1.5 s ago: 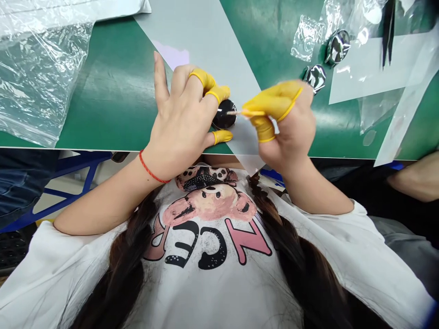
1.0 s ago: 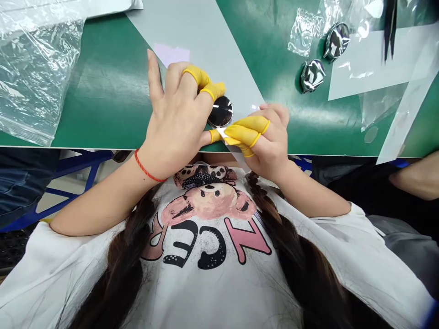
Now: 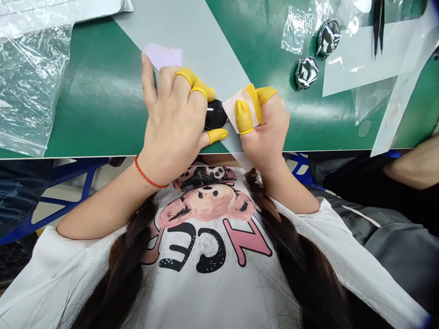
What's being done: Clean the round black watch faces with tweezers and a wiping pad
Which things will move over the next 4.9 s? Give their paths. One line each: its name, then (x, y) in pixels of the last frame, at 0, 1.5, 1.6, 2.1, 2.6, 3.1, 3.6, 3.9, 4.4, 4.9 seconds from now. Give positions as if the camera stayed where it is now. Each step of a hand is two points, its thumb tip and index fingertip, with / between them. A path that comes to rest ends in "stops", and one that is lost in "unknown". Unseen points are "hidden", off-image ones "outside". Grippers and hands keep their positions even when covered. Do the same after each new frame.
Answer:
white and yellow wiping pad: (241, 109) (244, 110) (248, 109) (264, 94) (215, 79) (231, 109) (222, 134) (230, 138) (227, 134) (231, 132)
translucent plastic sheet: (189, 58) (189, 58) (189, 61) (193, 52) (223, 72) stops
left hand: (221, 132)/(213, 98) (220, 129)/(220, 86) (222, 129)/(223, 81) (212, 138)/(222, 99) (203, 149)/(217, 124) (206, 141)/(211, 102) (208, 127)/(222, 100) (206, 128)/(221, 95) (207, 129)/(219, 92) (205, 129)/(215, 94)
right hand: (237, 109)/(235, 109) (243, 110)/(239, 111) (246, 111)/(239, 109) (262, 94)/(257, 96) (208, 77)/(218, 85) (233, 103)/(223, 103) (223, 123)/(214, 132) (238, 132)/(222, 134) (230, 128)/(221, 134) (233, 128)/(221, 135)

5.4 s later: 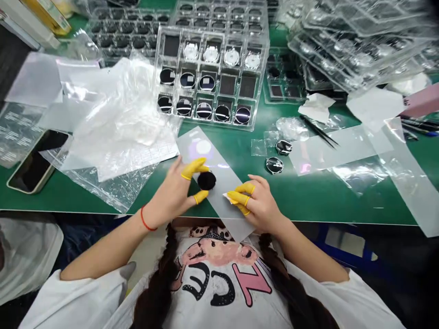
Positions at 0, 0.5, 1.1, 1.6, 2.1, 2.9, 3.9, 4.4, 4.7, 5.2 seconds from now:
white and yellow wiping pad: (230, 196) (226, 197) (226, 205) (269, 198) (242, 194) (249, 190) (227, 186) (236, 185) (226, 196) (225, 213)
round black watch face: (206, 180) (228, 81) (228, 85) (228, 85) hidden hidden hidden hidden hidden hidden
round black watch face: (274, 165) (274, 165) (275, 166) (245, 172) (228, 195) (227, 198) (226, 198) (228, 198) (224, 199) (230, 197)
left hand: (202, 186)/(208, 160) (227, 91)/(224, 49) (271, 173)/(277, 153) (243, 180)/(258, 150) (223, 206)/(225, 176) (227, 206)/(230, 181) (225, 206)/(228, 173) (224, 207)/(233, 180) (226, 206)/(233, 187) (228, 202)/(230, 188)
right hand: (236, 198)/(228, 195) (230, 199)/(226, 197) (231, 203)/(228, 204) (266, 200)/(264, 197) (239, 190)/(241, 190) (245, 187)/(247, 185) (219, 184)/(230, 187) (237, 186)/(232, 183) (227, 200)/(224, 197) (229, 218)/(222, 218)

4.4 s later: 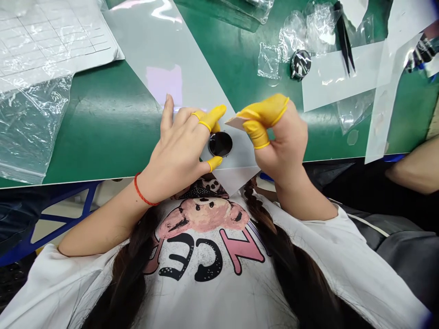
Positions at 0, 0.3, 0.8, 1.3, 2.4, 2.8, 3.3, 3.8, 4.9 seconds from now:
white and yellow wiping pad: (238, 122) (218, 141) (216, 164) (225, 147) (229, 164) (233, 147) (241, 146) (250, 129) (223, 134)
left hand: (213, 157)/(229, 116) (215, 154)/(225, 129) (218, 150)/(221, 131) (219, 151)/(222, 127) (214, 152)/(225, 129) (218, 153)/(217, 129) (218, 152)/(216, 131) (216, 154)/(221, 116) (216, 154)/(222, 103)
right hand: (243, 122)/(228, 120) (222, 147)/(213, 143) (221, 170)/(212, 171) (235, 149)/(225, 144) (233, 164)/(223, 164) (235, 147)/(231, 141) (241, 141)/(238, 135) (250, 126)/(246, 121) (226, 133)/(222, 131)

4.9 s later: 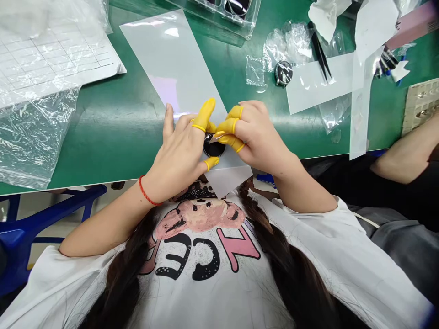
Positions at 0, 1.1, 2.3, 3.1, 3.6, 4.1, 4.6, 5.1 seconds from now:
white and yellow wiping pad: (218, 136) (212, 123) (274, 120) (265, 127) (262, 125) (256, 126) (257, 125) (247, 126)
round black watch face: (213, 145) (209, 144) (207, 141) (205, 143) outside outside stops
round black watch face: (235, 5) (235, 5) (235, 5) (235, 5) (235, 5) (235, 5) outside (228, 93)
left hand: (213, 155)/(217, 108) (208, 154)/(215, 110) (209, 152)/(212, 104) (207, 153)/(203, 92) unknown
right hand: (221, 134)/(217, 134) (217, 127)/(211, 131) (280, 116)/(270, 118) (270, 119)/(258, 120) (262, 119)/(254, 128) (258, 123)/(249, 132) (257, 124)/(251, 131) (243, 126)/(241, 135)

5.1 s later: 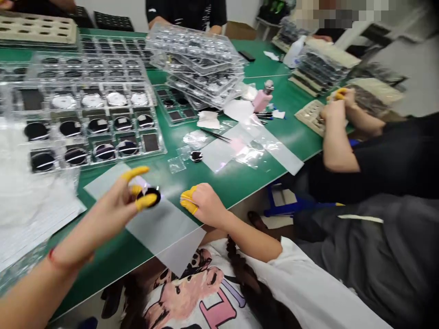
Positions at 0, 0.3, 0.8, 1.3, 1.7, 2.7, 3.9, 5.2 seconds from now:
white and yellow wiping pad: (187, 198) (186, 195) (186, 201) (150, 231) (147, 230) (148, 231) (171, 206) (152, 207)
round black watch face: (149, 196) (157, 220) (144, 233) (140, 236) (141, 236) (148, 232) (130, 164) (150, 146)
round black watch face: (196, 156) (196, 156) (196, 156) (196, 156) (196, 156) (196, 156) (196, 156) (141, 200)
left hand: (156, 191)/(152, 172) (155, 223)/(156, 203) (149, 240)/(141, 212) (153, 236)/(128, 210) (154, 235)/(132, 211) (156, 235)/(141, 213) (136, 170)/(128, 146) (145, 206)/(139, 179)
right hand: (179, 202)/(188, 204) (177, 200)/(189, 202) (179, 201)/(183, 194) (150, 237)/(149, 234) (146, 230)/(146, 228) (148, 233)/(148, 232) (174, 201)/(172, 200) (162, 214)/(154, 200)

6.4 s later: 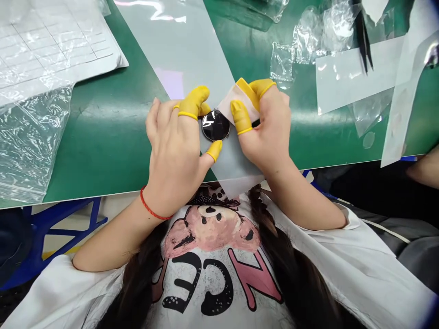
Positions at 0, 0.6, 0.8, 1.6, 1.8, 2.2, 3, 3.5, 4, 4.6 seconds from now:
white and yellow wiping pad: (238, 102) (244, 115) (251, 111) (212, 97) (252, 89) (220, 106) (210, 108) (213, 142) (229, 141) (219, 158)
round black watch face: (215, 125) (216, 125) (215, 127) (216, 126) (216, 129) (217, 127) (216, 134) (217, 134) (217, 135) (219, 131)
translucent plastic sheet: (195, 87) (195, 87) (195, 87) (211, 114) (212, 114) (212, 114) (217, 122) (202, 103) (201, 107) (201, 107)
left hand: (213, 138)/(214, 104) (216, 140)/(210, 92) (213, 142)/(208, 84) (208, 143)/(204, 69) (212, 146)/(201, 63) (217, 141)/(210, 73) (216, 145)/(211, 77) (209, 142)/(220, 118) (215, 145)/(221, 118) (209, 146)/(217, 118)
right hand: (232, 101)/(231, 98) (236, 113)/(240, 116) (244, 107)/(244, 104) (216, 93)/(211, 101) (244, 89)/(238, 88) (229, 102)/(216, 107) (212, 101)/(207, 106) (222, 151)/(209, 150) (239, 149)/(222, 143) (231, 157)/(220, 157)

